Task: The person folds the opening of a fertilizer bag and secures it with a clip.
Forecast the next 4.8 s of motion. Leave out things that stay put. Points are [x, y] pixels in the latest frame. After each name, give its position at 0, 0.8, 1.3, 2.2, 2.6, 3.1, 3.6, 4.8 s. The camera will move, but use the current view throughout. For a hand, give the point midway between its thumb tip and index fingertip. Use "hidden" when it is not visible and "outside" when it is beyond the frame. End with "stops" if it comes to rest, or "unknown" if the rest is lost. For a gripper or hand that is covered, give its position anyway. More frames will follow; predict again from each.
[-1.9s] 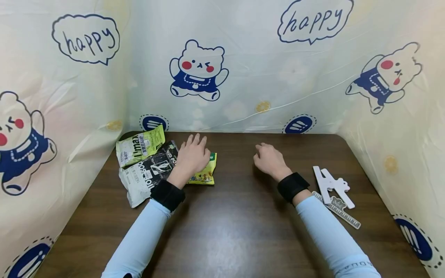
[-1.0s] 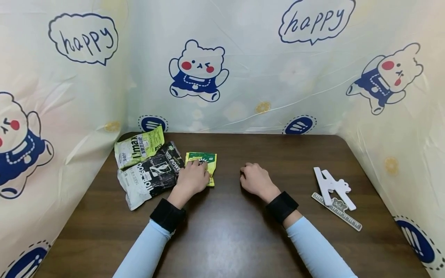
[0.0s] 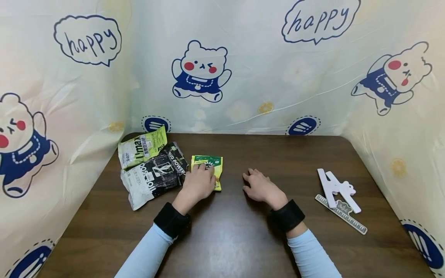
small yellow and green fertilizer bag: [207, 173] [214, 177] [214, 178] [225, 183] [226, 182] [235, 188] [243, 194] [242, 195]
left hand: [208, 172] [216, 179] [213, 179] [224, 184] [220, 187] [229, 193] [238, 201] [224, 177]

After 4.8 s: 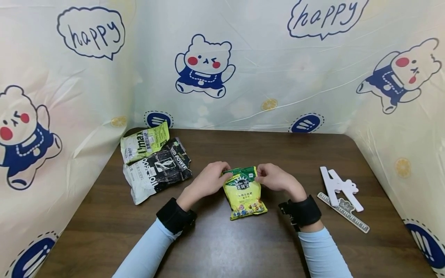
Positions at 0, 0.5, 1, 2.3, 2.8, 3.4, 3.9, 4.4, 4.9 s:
small yellow and green fertilizer bag: [244, 192] [242, 186] [239, 178] [241, 181] [239, 183] stops
left hand: [226, 173] [226, 170] [224, 168] [236, 178] [235, 178] [233, 177] stops
right hand: [252, 180] [252, 174] [250, 174] [245, 173] [241, 181] stops

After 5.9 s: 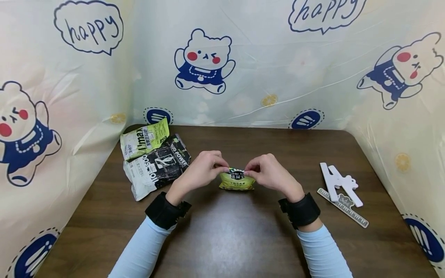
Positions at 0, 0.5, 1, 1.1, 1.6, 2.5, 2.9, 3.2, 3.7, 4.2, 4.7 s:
left hand: [223, 171] [227, 173] [229, 174] [229, 174] [229, 175] [228, 174] [228, 175] [230, 174] stops
right hand: [237, 175] [232, 174] [234, 177] [235, 177] [236, 178] [244, 179] [242, 179] [237, 177] [239, 177] [297, 172] [327, 176]

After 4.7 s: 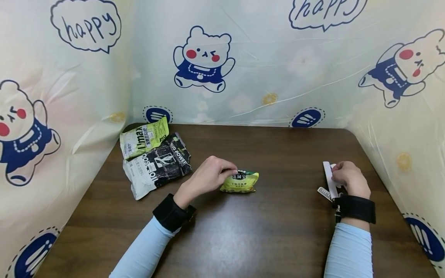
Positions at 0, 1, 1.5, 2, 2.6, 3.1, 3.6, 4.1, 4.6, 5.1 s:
white plastic bag clip: [331, 181] [309, 176] [296, 180] [287, 180] [278, 172] [271, 165] [267, 163] [261, 171] [259, 173] [255, 174]
right hand: [328, 175] [305, 172] [287, 171] [277, 177] [271, 168] [265, 163] [264, 163] [257, 171] [256, 173] [250, 174]

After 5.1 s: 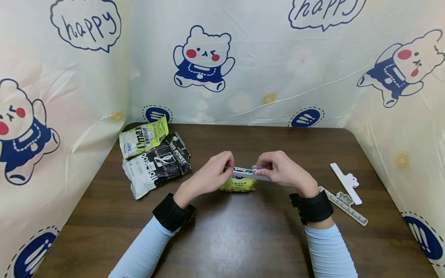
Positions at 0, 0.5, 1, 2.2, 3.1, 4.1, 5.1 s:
white plastic bag clip: [255, 173] [253, 172] [253, 170] [253, 173] [254, 173] [251, 174] [248, 165]
right hand: [250, 173] [247, 172] [246, 174] [247, 175] [247, 176] [244, 177] [242, 162]

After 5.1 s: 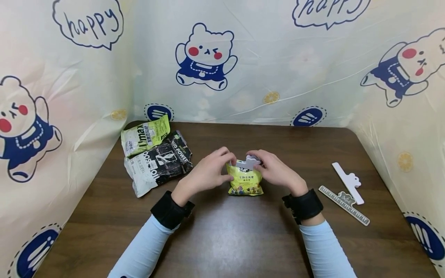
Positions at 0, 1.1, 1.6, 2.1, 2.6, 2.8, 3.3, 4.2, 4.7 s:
small yellow and green fertilizer bag: [245, 179] [246, 176] [245, 175] [250, 166] [250, 166] [250, 166] [250, 165] [265, 159] [266, 159]
white plastic bag clip: [250, 164] [250, 163] [251, 164] [257, 154] [257, 154] [257, 154] [257, 154] [269, 148] [270, 148]
left hand: [228, 173] [231, 185] [222, 181] [222, 183] [234, 181] [237, 187] [234, 197] unknown
right hand: [243, 161] [243, 175] [238, 183] [246, 173] [248, 176] [246, 175] [244, 173] [257, 168] [250, 176]

